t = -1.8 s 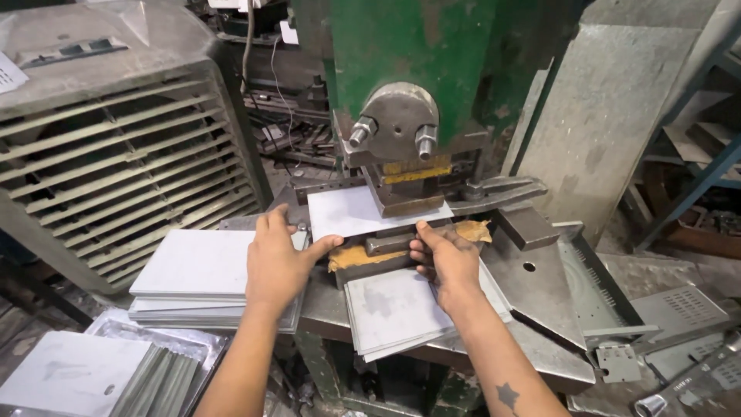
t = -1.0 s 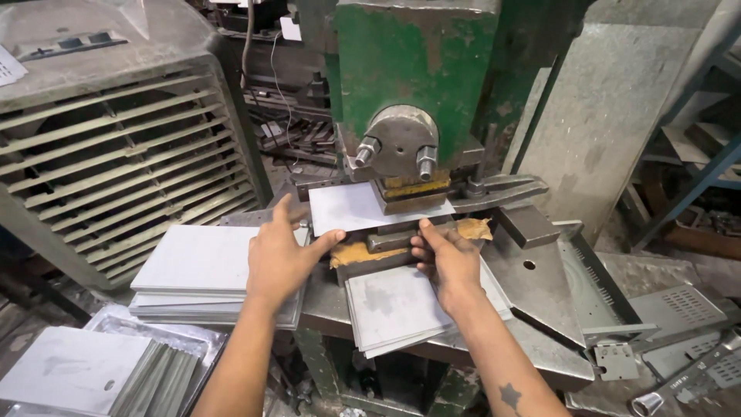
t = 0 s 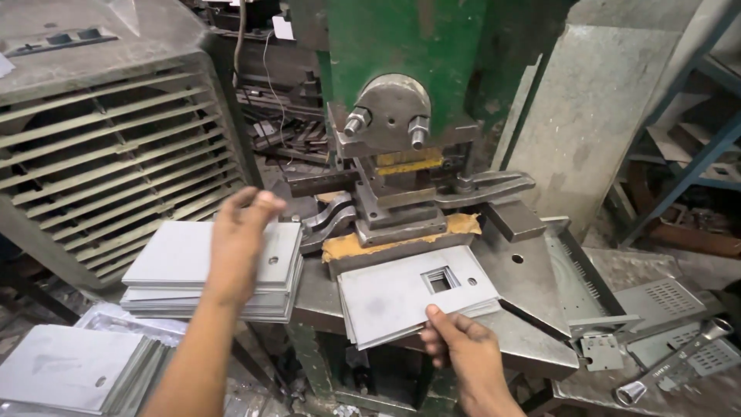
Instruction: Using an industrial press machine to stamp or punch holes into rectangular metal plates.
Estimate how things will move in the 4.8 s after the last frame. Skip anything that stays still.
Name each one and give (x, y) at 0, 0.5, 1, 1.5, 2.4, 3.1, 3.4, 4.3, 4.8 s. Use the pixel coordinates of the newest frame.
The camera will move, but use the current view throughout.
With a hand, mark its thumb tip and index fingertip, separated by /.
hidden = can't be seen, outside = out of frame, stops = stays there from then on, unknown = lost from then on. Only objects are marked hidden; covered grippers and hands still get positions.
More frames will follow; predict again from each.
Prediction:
grey rectangular metal plate: (200, 253) (276, 260) (360, 243) (370, 210) (373, 203) (373, 203) (374, 199) (418, 292) (413, 297)
grey rectangular metal plate: hidden (208, 251) (208, 251) (208, 251) (208, 251) (208, 251) (208, 251) (208, 251) (263, 251)
left hand: (272, 202)/(259, 197) (264, 210)/(237, 202) (306, 228)/(263, 208) (331, 242)/(276, 200) (324, 238)/(275, 197) (325, 239)/(278, 197) (318, 222)/(266, 195) (270, 195)/(258, 195) (239, 202)/(233, 203)
right hand: (433, 313)/(430, 326) (346, 313)/(340, 313) (414, 244)/(410, 249) (405, 225)/(407, 233) (407, 220)/(409, 233) (408, 223)/(409, 235) (411, 218)/(410, 224) (447, 314)/(446, 332) (355, 313)/(347, 316)

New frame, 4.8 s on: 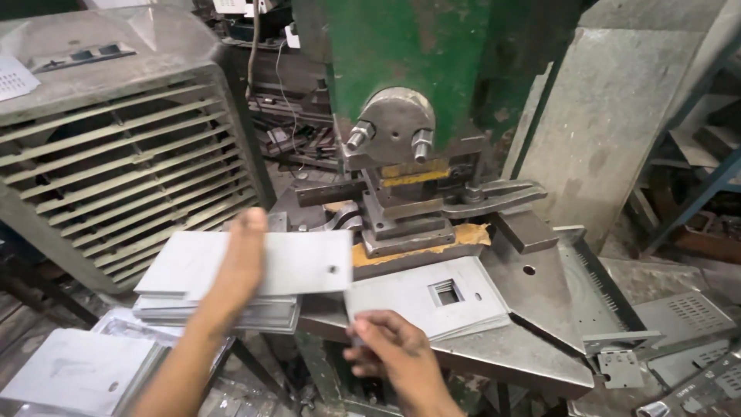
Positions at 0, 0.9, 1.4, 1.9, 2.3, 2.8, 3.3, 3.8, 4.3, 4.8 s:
grey rectangular metal plate: (273, 263) (383, 218) (378, 214) (380, 214) (381, 212) (382, 214) (382, 209) (381, 214) (411, 258) (432, 305)
left hand: (252, 212)/(247, 212) (304, 235)/(272, 219) (339, 245)/(285, 207) (346, 248)/(284, 206) (348, 246)/(286, 209) (349, 247)/(286, 210) (348, 243)/(289, 207) (342, 235)/(299, 206) (300, 210)/(288, 212) (263, 200)/(272, 201)
right hand: (366, 322)/(358, 325) (443, 237)/(438, 239) (423, 226)/(423, 236) (428, 226)/(432, 238) (429, 227)/(432, 240) (429, 228)/(432, 241) (432, 225)/(430, 232) (425, 236)/(417, 240) (429, 273)/(424, 279) (437, 324)/(440, 355)

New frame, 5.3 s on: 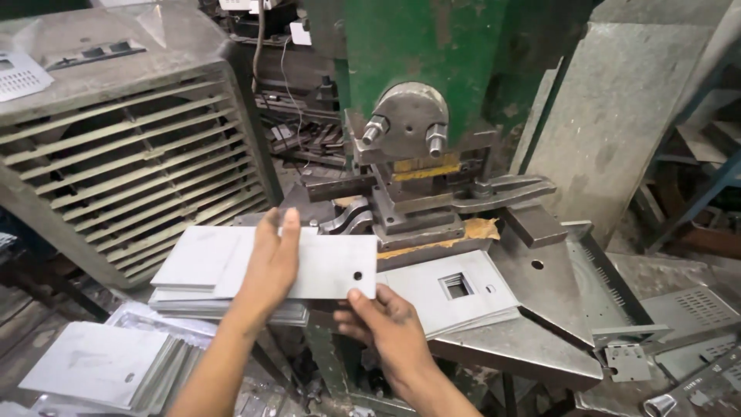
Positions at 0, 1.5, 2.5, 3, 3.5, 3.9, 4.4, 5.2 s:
grey rectangular metal plate: (301, 265) (388, 208) (390, 207) (390, 208) (389, 203) (416, 245) (435, 298) (438, 294)
stack of punched metal plates: (438, 301) (438, 301) (438, 301) (438, 301) (438, 301) (438, 301) (438, 301) (461, 304)
left hand: (286, 211)/(269, 210) (357, 238)/(301, 202) (359, 236)/(303, 205) (358, 236)/(302, 204) (355, 226)/(309, 194) (314, 200)/(309, 214) (316, 207)/(312, 218) (409, 320)/(356, 287)
right hand: (354, 296)/(347, 296) (447, 210)/(444, 227) (451, 217)/(446, 230) (450, 218)/(445, 230) (449, 214)/(448, 221) (489, 261)/(487, 266) (507, 302)/(505, 318) (502, 293)/(500, 276)

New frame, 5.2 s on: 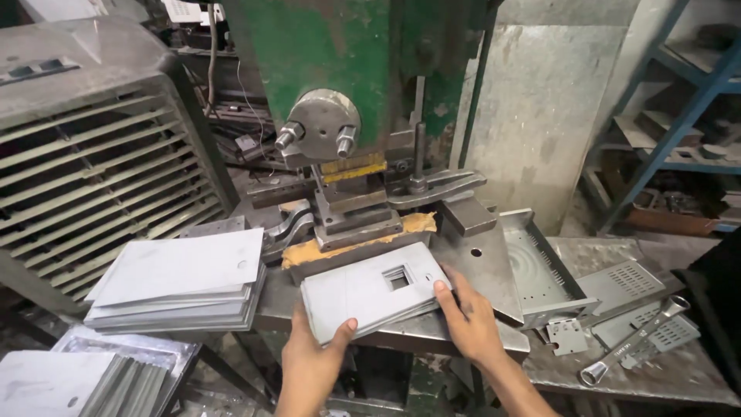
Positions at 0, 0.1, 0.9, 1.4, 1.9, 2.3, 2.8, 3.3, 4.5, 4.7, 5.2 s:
grey rectangular metal plate: (374, 291) (374, 290) (383, 290) (384, 292) (385, 289) (385, 291) (381, 286) (386, 287) (390, 289) (390, 292) (373, 293)
grey rectangular metal plate: (182, 265) (182, 265) (182, 265) (182, 265) (182, 265) (182, 265) (182, 265) (182, 265) (182, 265) (182, 265) (200, 264)
stack of punched metal plates: (375, 297) (375, 296) (385, 296) (386, 297) (386, 295) (386, 297) (382, 292) (387, 293) (392, 296) (391, 299) (376, 300)
left hand: (354, 319)/(303, 292) (353, 318)/(305, 296) (369, 343)/(314, 295) (360, 346)/(308, 296) (354, 347)/(311, 289) (353, 346)/(310, 289) (357, 337)/(307, 294) (334, 321)/(315, 303) (358, 350)/(317, 283) (340, 313)/(303, 266) (282, 283)/(257, 256)
right hand: (440, 284)/(442, 268) (438, 285)/(442, 267) (428, 300)/(447, 263) (433, 318)/(447, 262) (433, 315)/(447, 264) (435, 318)/(450, 266) (429, 322)/(452, 264) (433, 321)/(455, 264) (429, 317)/(452, 268) (428, 319)/(453, 271) (426, 289)/(438, 266)

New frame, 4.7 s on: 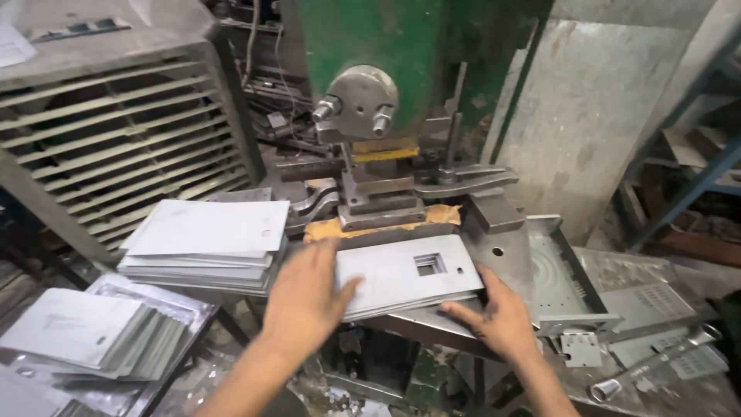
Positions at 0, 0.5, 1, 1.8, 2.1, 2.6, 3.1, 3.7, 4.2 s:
grey rectangular metal plate: (408, 272) (390, 268) stops
grey rectangular metal plate: (212, 227) (225, 218) (316, 238) (347, 215) (352, 198) (347, 185) (353, 183) stops
stack of punched metal plates: (408, 279) (390, 274) stops
left hand: (355, 285)/(324, 234) (303, 248)/(282, 219) (346, 292)/(314, 229) (271, 227)/(284, 238) (283, 209)/(294, 221) (303, 214)/(274, 202) (309, 214)/(284, 206) stops
right hand: (441, 306)/(472, 262) (443, 274)/(459, 253) (378, 258)/(367, 249) (432, 233)/(414, 233) (397, 218)/(392, 216) (390, 199)/(388, 212) (400, 200)/(400, 213) stops

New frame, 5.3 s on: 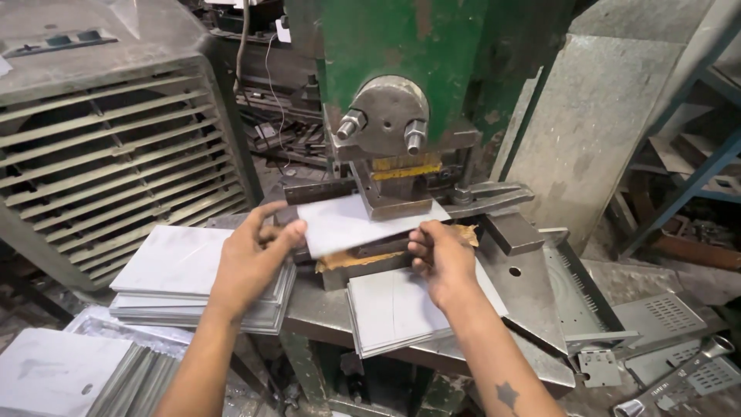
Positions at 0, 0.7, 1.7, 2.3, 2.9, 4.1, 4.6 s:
grey rectangular metal plate: (370, 222) (419, 298) (408, 307) stops
grey rectangular metal plate: (191, 262) (191, 262) (356, 229) (362, 214) stops
left hand: (306, 232)/(283, 207) (257, 204)/(270, 213) (314, 247)/(269, 222) (317, 245)/(274, 214) (318, 246)/(268, 214) (319, 244)/(267, 212) (311, 232)/(272, 208)
right hand: (427, 227)/(423, 230) (464, 313)/(460, 329) (419, 243)/(413, 247) (401, 232)/(402, 239) stops

